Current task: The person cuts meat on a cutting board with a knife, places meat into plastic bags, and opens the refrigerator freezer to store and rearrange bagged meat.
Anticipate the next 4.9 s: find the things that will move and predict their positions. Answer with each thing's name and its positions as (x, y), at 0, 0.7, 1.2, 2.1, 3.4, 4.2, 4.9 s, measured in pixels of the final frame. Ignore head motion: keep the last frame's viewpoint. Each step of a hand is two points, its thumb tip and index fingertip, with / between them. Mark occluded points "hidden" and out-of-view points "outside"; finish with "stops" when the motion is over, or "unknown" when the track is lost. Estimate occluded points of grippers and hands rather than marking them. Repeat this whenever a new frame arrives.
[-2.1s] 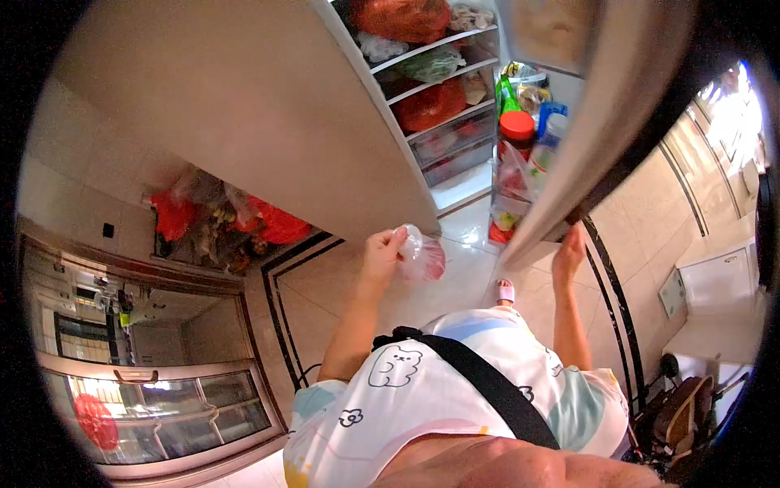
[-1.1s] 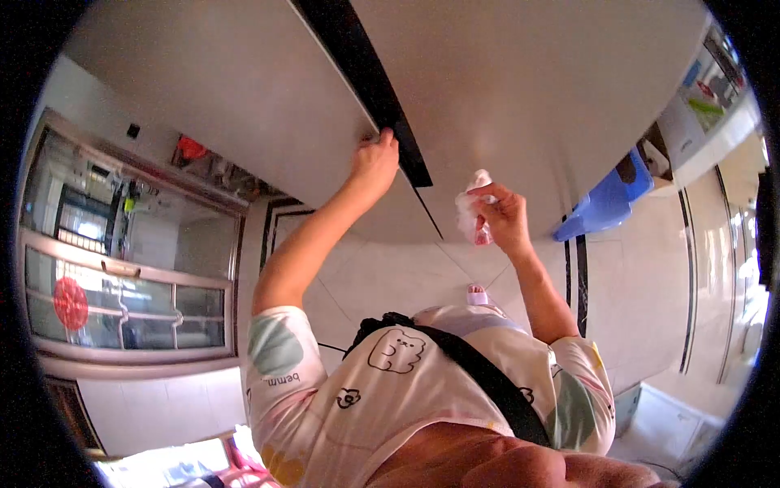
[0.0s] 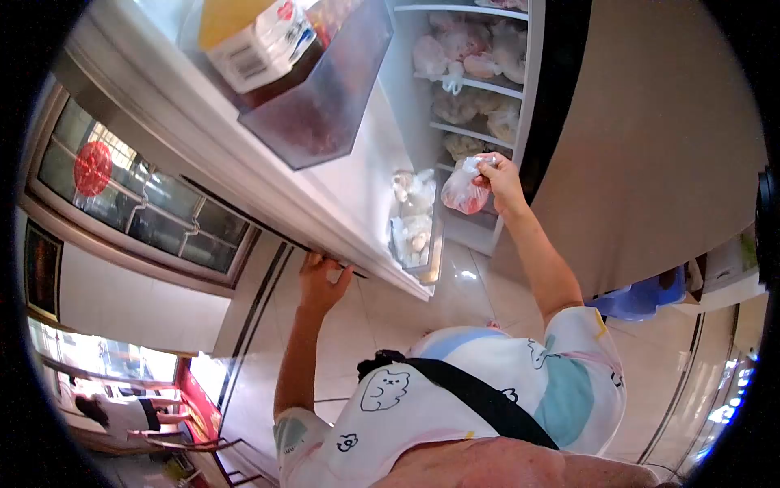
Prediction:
freezer door with clear racks: (286, 152) (290, 142) (283, 159) (290, 167) (306, 119) stops
clear knotted bag of red meat: (466, 188) (478, 108) (517, 58) hidden (526, 48) stops
bag of fatty pink pork: hidden hidden hidden (467, 27) (425, 153) (436, 151) (457, 136)
left hand: (357, 267)/(344, 269) (307, 244)/(301, 247) (290, 240)/(292, 237) (292, 232)/(291, 227) (420, 155)/(413, 143) (438, 165)/(423, 140) (438, 129)/(428, 127)
right hand: (483, 163)/(480, 160) (511, 65)/(511, 60) (508, 26)/(524, 21) (480, 11)/(481, 7) (462, 183)/(464, 179) (446, 134)/(445, 141) (468, 127)/(459, 128)

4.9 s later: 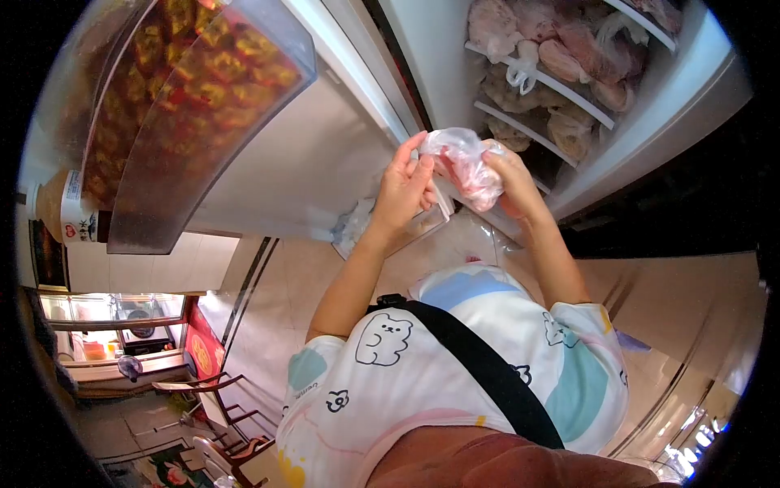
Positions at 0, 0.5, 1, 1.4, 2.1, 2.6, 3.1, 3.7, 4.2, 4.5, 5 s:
clear knotted bag of red meat: (606, 55) (606, 55) (606, 55) (606, 55) (606, 55) (606, 55) (606, 55) (606, 55) (612, 73) (613, 58) (620, 67)
bag of fatty pink pork: (463, 168) (463, 174) (456, 172) (462, 170) (503, 92) (505, 82) (503, 74) (494, 83) (514, 34) outside (518, 3)
bag of pale frozen meat: (536, 20) (536, 20) (536, 20) (529, 17) outside (533, 15) (571, 51) (550, 24) (553, 28) (554, 31) (561, 29)
left hand: (432, 161)/(424, 141) (439, 150)/(446, 155) (439, 155)/(443, 156) (441, 157)/(439, 155) (464, 71)/(471, 74) (467, 75)/(472, 72) (474, 66)/(475, 66) (462, 69)/(468, 68) (480, 29)/(490, 26) outside (557, 42)/(541, 8)
right hand: (483, 157)/(470, 153) (496, 142)/(473, 147) (497, 142)/(497, 127) (535, 27)/outside outside (558, 30)/(543, 17) (602, 65)/(577, 33) (571, 33)/(569, 27) (602, 69)/(639, 57) (609, 76)/(634, 61) (605, 24)/(615, 18)

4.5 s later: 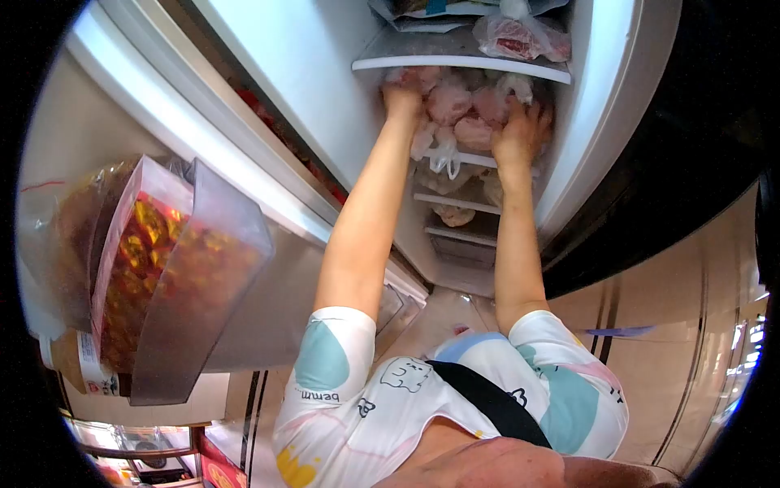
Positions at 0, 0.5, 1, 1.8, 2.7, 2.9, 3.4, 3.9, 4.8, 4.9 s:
clear knotted bag of red meat: (501, 100) (510, 104) (518, 107) (488, 96) (509, 112) hidden hidden hidden hidden hidden
bag of pale frozen meat: (448, 100) (453, 95) (461, 89) (450, 98) stops
small bag of striped pork belly: hidden hidden hidden (479, 136) (438, 138) (429, 115) (409, 124) (396, 180) (402, 182) (404, 182)
left hand: (412, 70)/(411, 67) (452, 110)/(430, 86) (484, 122)/(486, 97) (476, 146)/(467, 120) (428, 113)/(423, 109) (418, 106)/(418, 101) (383, 113)/(402, 105) (371, 162)/(390, 157) (384, 172)/(400, 164) (386, 172)/(402, 164)
right hand: (503, 118)/(519, 93) (489, 71)/(495, 60) (484, 124)/(497, 101) (493, 80)/(517, 66) (454, 148)/(459, 132) (501, 99)/(518, 88) (471, 113)/(489, 90) (446, 100)/(451, 85) (404, 83)/(411, 54) (408, 76)/(416, 58)

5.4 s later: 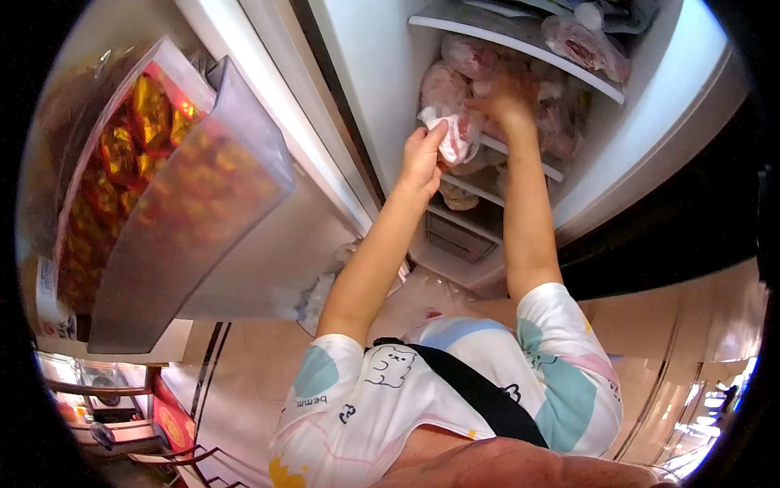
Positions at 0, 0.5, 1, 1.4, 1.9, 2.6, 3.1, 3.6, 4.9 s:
small bag of striped pork belly: (455, 135) (466, 138) (473, 126) (466, 134) (456, 138) (419, 127) (406, 158) (421, 148) hidden
large bag of frozen pink meat: hidden (506, 70) (519, 67) (544, 96) (536, 46) hidden hidden hidden (508, 74)
left hand: (443, 122)/(450, 121) (461, 125)/(463, 125) (473, 115)/(474, 117) (464, 123)/(463, 121) (453, 131)/(453, 130) (415, 115)/(417, 113) (395, 143)/(406, 142) (408, 126)/(416, 117) (480, 57)/(485, 33)
right hand: (478, 100)/(505, 59) (499, 61)/(521, 44) (552, 61)/(545, 55) (573, 111)/(571, 101) (520, 35)/(540, 27) (488, 99)/(481, 83) (478, 89)/(470, 78) (509, 51)/(516, 35) (517, 204)/(538, 186)

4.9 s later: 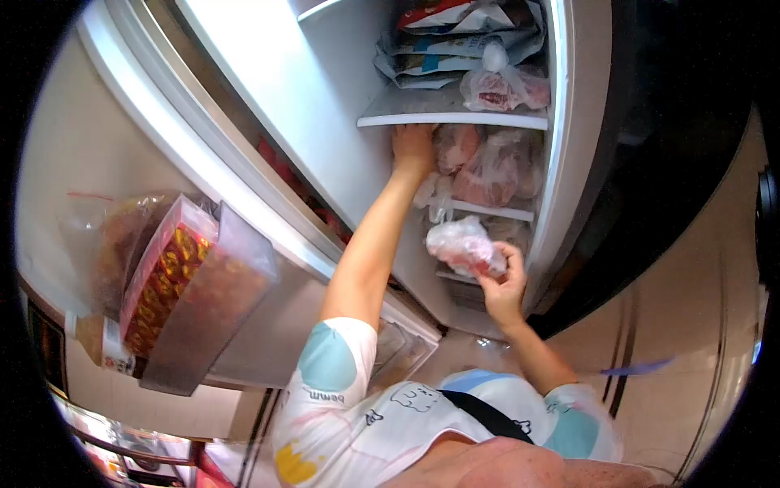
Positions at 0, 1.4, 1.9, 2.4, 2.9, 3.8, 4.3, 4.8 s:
freezer door with clear racks: (219, 287) (246, 303) (244, 313) (285, 404) (260, 390) (250, 357) (257, 364) (251, 352)
clear bag of pink meat pieces: (466, 248) (220, 395) (231, 395) (274, 443) (276, 451) (253, 433) (254, 436) (254, 444)
small white bag of frozen food: (370, 328) (370, 328) (370, 328) (370, 328) (370, 328) (370, 319) (437, 359) (443, 423)
left hand: (429, 139)/(428, 115) (201, 403)/(208, 381) (220, 388)/(227, 373) (249, 441)/(258, 425) (245, 449)/(257, 431) (231, 428)/(241, 411) (229, 433)/(237, 416) (230, 443)/(234, 422)
right hand: (479, 267)/(493, 246) (352, 420)/(344, 403) (364, 451)/(363, 438) (337, 462)/(332, 445) (354, 472)/(348, 449) (369, 326)/(369, 322) (443, 360)/(427, 354) (430, 410)/(425, 405)

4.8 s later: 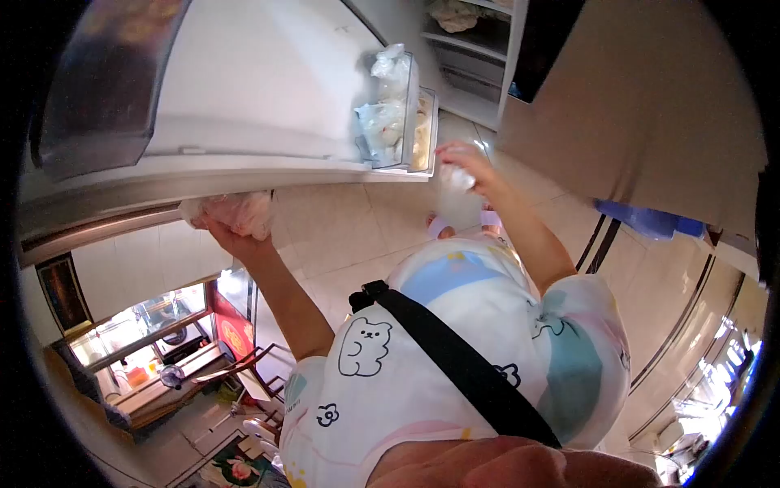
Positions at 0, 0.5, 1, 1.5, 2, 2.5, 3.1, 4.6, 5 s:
freezer door with clear racks: (232, 104) (232, 99) (240, 94) (249, 86) (255, 74) (257, 53) (255, 70) (249, 71) (254, 81)
clear bag of pink meat pieces: (232, 212) (235, 212) (235, 189) (227, 171) (230, 159) (236, 157) (234, 172) (245, 182) (246, 181)
small white bag of frozen food: (457, 181) (381, 217) (392, 212) (431, 215) (430, 206) (451, 128) outside hidden hidden
left hand: (202, 218)/(209, 189) (209, 219)/(216, 190) (211, 193)/(219, 170) (208, 175)/(220, 156) (210, 162)/(224, 142) (220, 159)/(230, 142) (212, 168)/(227, 146) stops
right hand: (444, 155)/(437, 151) (358, 213)/(345, 165) (352, 200)/(345, 184) (393, 201)/(390, 196) (397, 191)/(395, 188) (427, 101)/(423, 98) outside unknown

